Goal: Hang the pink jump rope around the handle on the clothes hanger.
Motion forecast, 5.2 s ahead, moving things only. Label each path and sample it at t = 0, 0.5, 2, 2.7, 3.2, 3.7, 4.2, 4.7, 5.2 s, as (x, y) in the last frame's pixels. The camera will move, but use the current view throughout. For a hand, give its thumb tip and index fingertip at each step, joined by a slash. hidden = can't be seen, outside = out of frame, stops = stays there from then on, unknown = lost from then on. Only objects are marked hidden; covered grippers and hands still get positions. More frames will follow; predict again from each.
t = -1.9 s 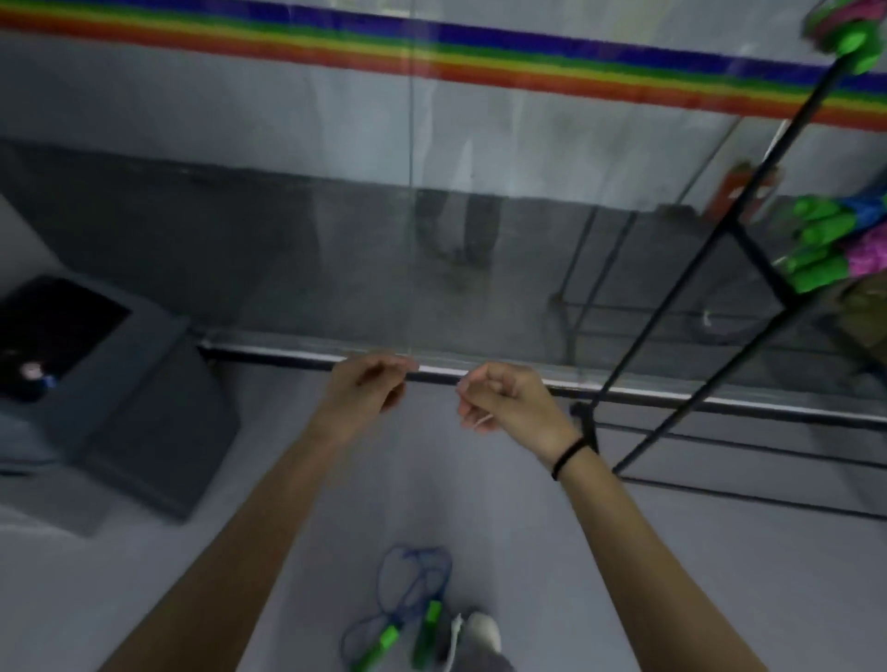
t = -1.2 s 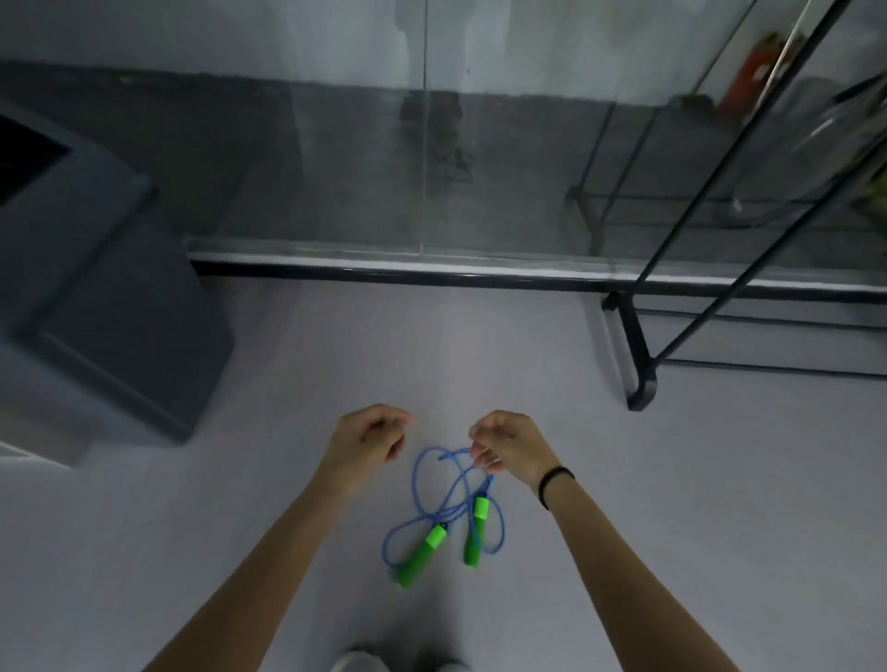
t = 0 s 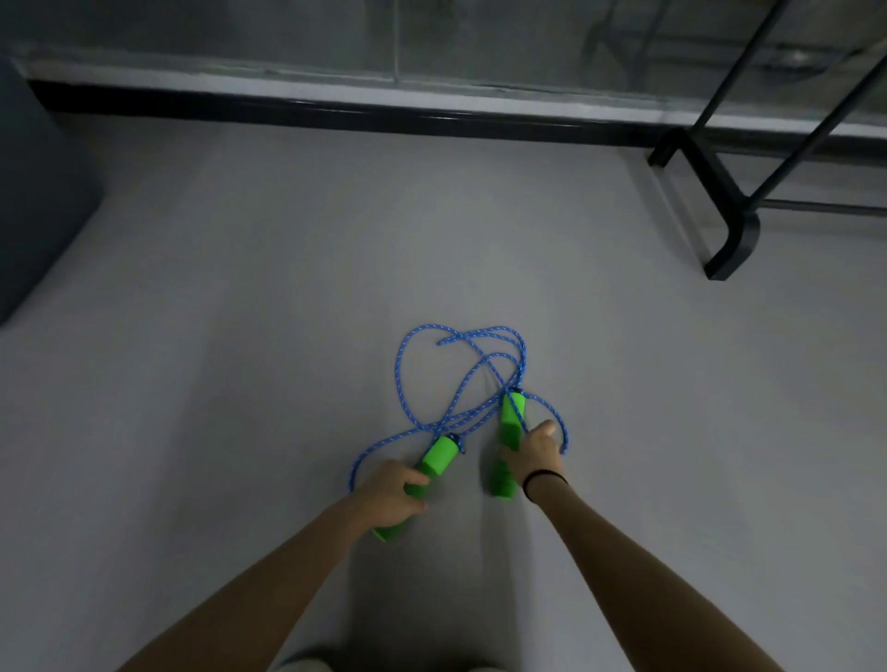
blue jump rope with green handles: (468, 438) (443, 463) hidden hidden hidden hidden hidden hidden hidden
left hand: (427, 507)/(425, 477) (426, 521)/(407, 474) unknown
right hand: (505, 447)/(533, 437) (443, 491)/(473, 432) unknown

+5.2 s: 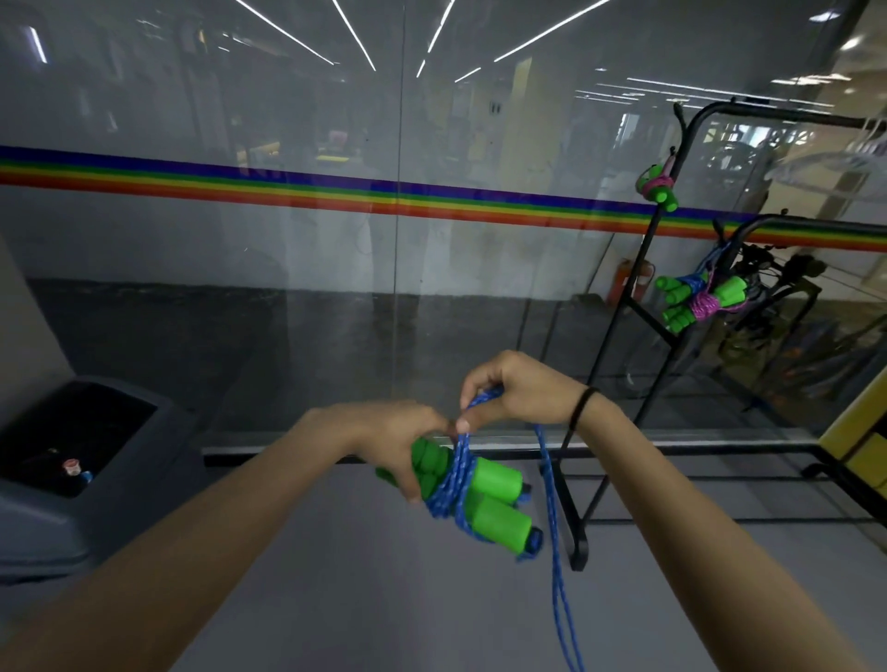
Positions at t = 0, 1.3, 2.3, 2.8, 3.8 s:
blue jump rope with green handles: (455, 485) (490, 439) (461, 520) (450, 392) (411, 397)
left hand: (423, 504)/(455, 457) (463, 487)/(473, 428) (430, 544)/(456, 481) (456, 435)/(445, 402) (417, 445)/(397, 393)
right hand: (453, 426)/(459, 417) (498, 414)/(500, 432) (485, 449)/(485, 443) (482, 409)/(484, 437) (514, 409)/(517, 428)

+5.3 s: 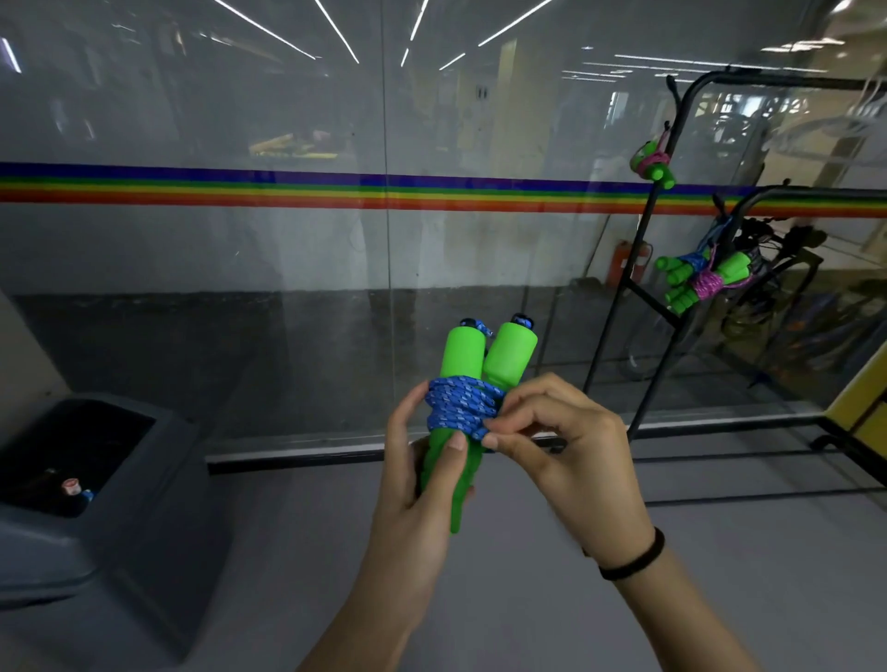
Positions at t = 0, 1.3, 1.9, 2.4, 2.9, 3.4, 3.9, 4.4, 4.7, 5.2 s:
blue jump rope with green handles: (464, 407) (441, 421) (449, 425) (455, 438) (465, 492) (430, 501) (455, 449) (513, 317) (542, 270) (564, 226)
left hand: (468, 444)/(445, 383) (443, 442)/(426, 402) (466, 469)/(438, 408) (464, 505)/(478, 450) (492, 520)/(483, 420) (453, 526)/(450, 450) (450, 416)/(437, 395) (519, 286)/(523, 277) (549, 236)/(553, 231) (584, 197)/(586, 195)
right hand: (479, 435)/(488, 433) (462, 425)/(460, 412) (516, 389)/(526, 381) (498, 394)/(496, 396) (459, 408)/(449, 437) (451, 404)/(437, 422) (449, 371)/(439, 371) (521, 268)/(515, 265) (552, 228)/(547, 227) (587, 189)/(585, 190)

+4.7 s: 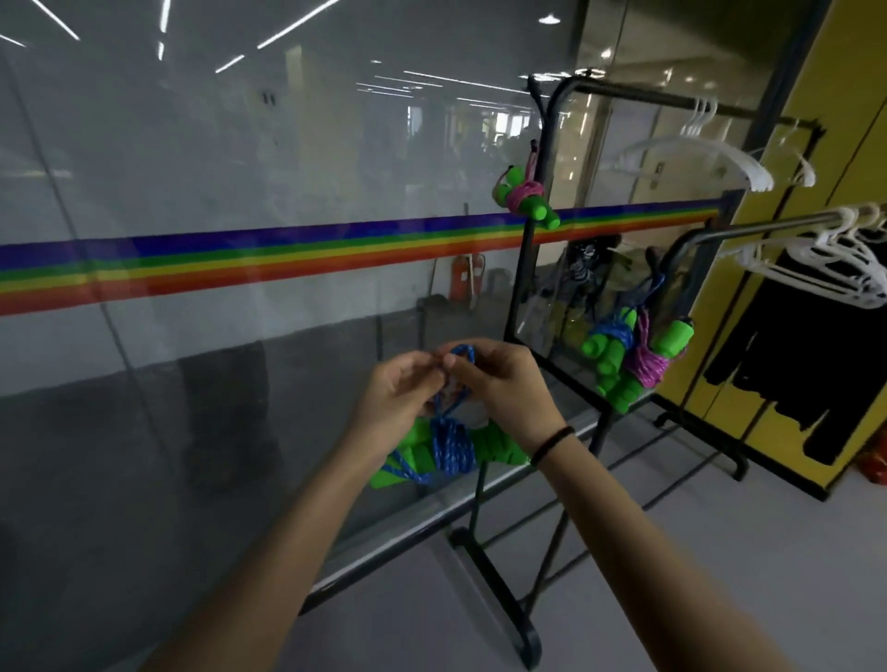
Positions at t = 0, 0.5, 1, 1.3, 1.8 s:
blue jump rope with green handles: (449, 448) (446, 317) (468, 206) (504, 127) (509, 172)
left hand: (443, 370)/(453, 366) (465, 263)/(470, 262) (492, 150)/(491, 153) (525, 67)/(524, 71) (528, 121)/(532, 122)
right hand: (446, 356)/(436, 353) (469, 253)/(463, 252) (506, 148)/(506, 146) (540, 60)/(538, 59) (550, 103)/(544, 103)

